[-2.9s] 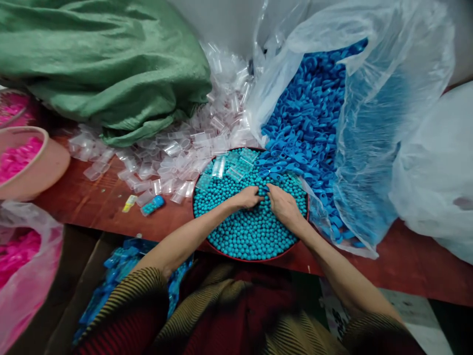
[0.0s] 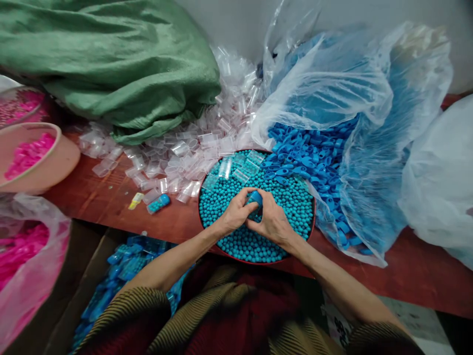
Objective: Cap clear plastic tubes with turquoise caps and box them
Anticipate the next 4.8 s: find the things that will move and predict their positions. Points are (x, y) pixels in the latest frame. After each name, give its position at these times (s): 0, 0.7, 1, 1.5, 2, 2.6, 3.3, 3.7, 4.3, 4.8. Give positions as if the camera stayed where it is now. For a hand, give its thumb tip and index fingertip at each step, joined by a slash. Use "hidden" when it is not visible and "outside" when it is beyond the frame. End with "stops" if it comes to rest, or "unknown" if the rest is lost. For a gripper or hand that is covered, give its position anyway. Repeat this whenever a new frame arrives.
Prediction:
clear plastic tube: (254, 205) (201, 206) (182, 206) stops
clear plastic tube: hidden hidden hidden (242, 186) (252, 197) (258, 193) (259, 190) (259, 192) stops
blue plastic cap: (256, 197) (207, 203) (191, 204) stops
blue plastic cap: hidden hidden hidden hidden hidden (284, 180) (265, 186) (263, 188) (262, 197) (261, 191)
left hand: (260, 204)/(259, 192) (209, 208)/(211, 197) (221, 191)/(228, 181) (246, 191)/(250, 190) (249, 205)/(252, 205) (268, 200)/(266, 196) (265, 193)/(265, 187) (263, 190)/(265, 182) (263, 199)/(263, 192) (259, 196)/(260, 180)
right hand: (245, 216)/(252, 190) (248, 214)/(245, 200) (270, 183)/(265, 175) (280, 174)/(279, 171) (270, 181)/(272, 176) (282, 183)/(277, 174) (272, 190)/(264, 186) (267, 192)/(258, 187) (268, 198)/(266, 184) (258, 200)/(258, 186)

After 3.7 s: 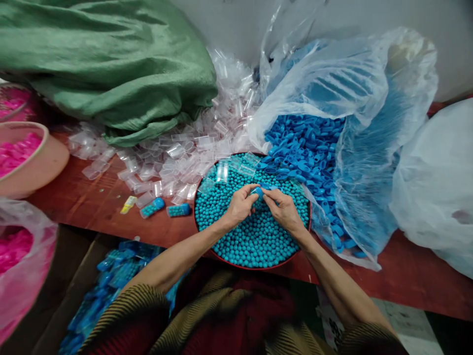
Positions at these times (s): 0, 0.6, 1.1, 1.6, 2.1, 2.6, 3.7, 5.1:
clear plastic tube: (255, 196) (254, 203) (253, 199) (250, 209) (178, 212) (155, 229) stops
clear plastic tube: hidden hidden hidden hidden hidden (250, 168) (257, 197) (246, 208)
blue plastic cap: (259, 191) (259, 201) (257, 195) (251, 201) (185, 210) (164, 229) stops
left hand: (259, 194)/(261, 186) (259, 203)/(259, 196) (255, 200)/(256, 184) (255, 202)/(256, 200) (181, 207)/(181, 202) (253, 178)/(253, 179) (260, 201)/(259, 194) (246, 208)/(245, 208)
right hand: (264, 196)/(254, 191) (264, 202)/(263, 188) (254, 205)/(254, 190) (238, 220)/(250, 193) (270, 192)/(266, 190) (272, 183)/(279, 183) (268, 196)/(264, 186) (271, 207)/(267, 207)

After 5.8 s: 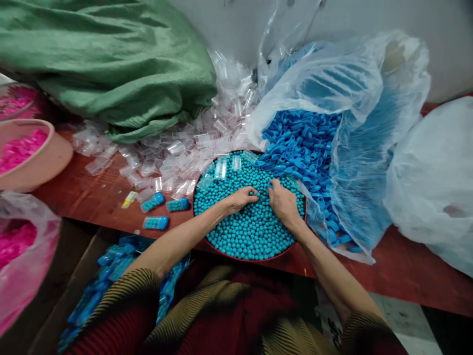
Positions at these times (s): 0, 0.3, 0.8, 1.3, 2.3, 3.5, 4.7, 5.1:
clear plastic tube: (177, 205) (177, 205) (177, 205) (177, 205) (177, 205) (177, 205) (150, 228) (143, 231)
clear plastic tube: (154, 223) (154, 223) (154, 223) (154, 223) (154, 223) (154, 223) (116, 238) hidden
clear plastic tube: (253, 194) (254, 195) (252, 192) (251, 196) (249, 202) (241, 206) hidden hidden
blue plastic cap: (186, 204) (186, 204) (186, 204) (186, 204) (186, 204) (186, 204) hidden (153, 231)
blue plastic cap: (271, 185) (262, 192) (256, 187) (255, 192) (251, 193) (240, 198) hidden hidden
left hand: (260, 199)/(258, 196) (264, 199)/(260, 195) (258, 192)/(256, 178) (256, 196)/(257, 188) (255, 198)/(255, 190) (245, 203)/(246, 196) (162, 227)/(161, 225) (135, 217)/(142, 214)
right hand: (267, 189)/(268, 186) (266, 192)/(257, 190) (262, 189)/(257, 191) (261, 200)/(254, 199) (239, 211)/(248, 188) (231, 223)/(237, 190) (175, 182)/(176, 184) (147, 193)/(144, 196)

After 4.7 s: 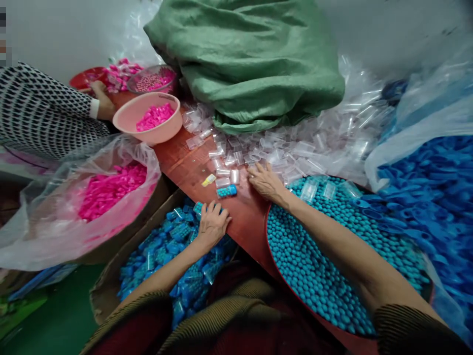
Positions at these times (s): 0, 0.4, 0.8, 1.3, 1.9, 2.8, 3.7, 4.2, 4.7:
clear plastic tube: hidden hidden hidden hidden hidden hidden hidden (325, 221) (315, 235)
handful of clear plastic tubes: hidden hidden hidden hidden hidden (266, 180) (293, 195) (319, 199) (319, 199)
left hand: (229, 217)/(227, 214) (214, 198)/(218, 198) (183, 196)/(186, 194) (223, 216)/(225, 208) (174, 207)/(173, 202) (245, 184)/(241, 173) (278, 170)/(286, 164) (323, 230)/(327, 219) (312, 244)/(315, 242)
right hand: (253, 181)/(251, 182) (228, 181)/(222, 181) (224, 183)/(217, 182) (239, 181)/(234, 179) (220, 199)/(224, 194) (261, 188)/(262, 191) (301, 194)/(300, 188) (330, 228)/(331, 214) (353, 250)/(354, 246)

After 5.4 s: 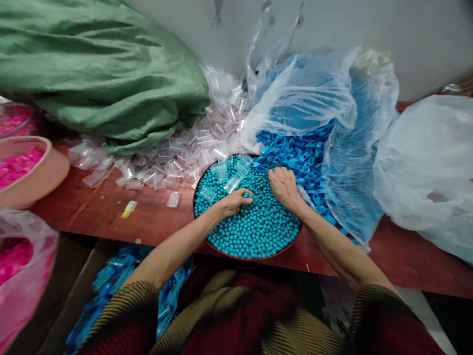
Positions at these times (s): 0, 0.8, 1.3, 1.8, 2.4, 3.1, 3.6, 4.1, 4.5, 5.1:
blue plastic cap: hidden (262, 200) (251, 197) (249, 194) (246, 195) (247, 197) (246, 194) (247, 196) (245, 197) (242, 199)
left hand: (257, 202)/(253, 197) (249, 205)/(250, 201) (247, 203)/(246, 202) (248, 198)/(244, 197) (247, 199)/(246, 191) (246, 203)/(248, 188) (247, 201)/(247, 187) (250, 205)/(250, 191) (246, 203)/(247, 191) (245, 207)/(246, 192)
right hand: (274, 176)/(270, 177) (278, 194)/(264, 186) (261, 198)/(254, 193) (254, 196)/(252, 197) (252, 200)/(249, 198) (254, 201)/(248, 195) (253, 198)/(247, 193) (253, 199)/(246, 196) (251, 204)/(244, 203) (239, 220)/(239, 191)

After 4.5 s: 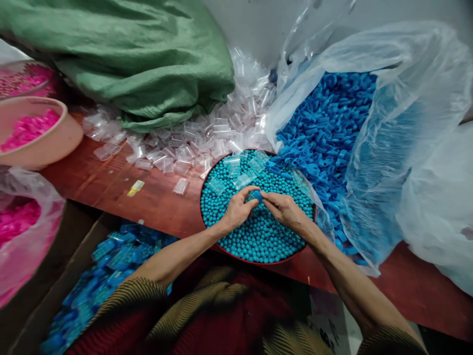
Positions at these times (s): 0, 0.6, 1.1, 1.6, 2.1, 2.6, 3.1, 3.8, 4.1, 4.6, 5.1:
clear plastic tube: (254, 200) (253, 203) (251, 210) (153, 210) (142, 211) stops
clear plastic tube: hidden hidden hidden hidden hidden (229, 168) (243, 202) (260, 193) stops
blue plastic cap: (257, 195) (254, 196) (251, 201) (201, 205) (151, 210) stops
left hand: (258, 201)/(260, 189) (256, 205)/(259, 189) (257, 204)/(258, 198) (181, 192)/(178, 187) (229, 183)/(220, 182) (233, 165)/(231, 165) (243, 209)/(243, 204) (275, 195)/(269, 197) (272, 195)/(268, 196) (269, 197)/(268, 187) (267, 198)/(264, 187)
right hand: (263, 204)/(255, 201) (248, 217)/(252, 188) (239, 220)/(249, 192) (270, 191)/(266, 188) (270, 185)/(274, 184) (268, 195)/(265, 195) (283, 196)/(281, 198) (276, 191)/(272, 188) (273, 191)/(271, 194) (271, 199)/(265, 199) (269, 192)/(266, 182)

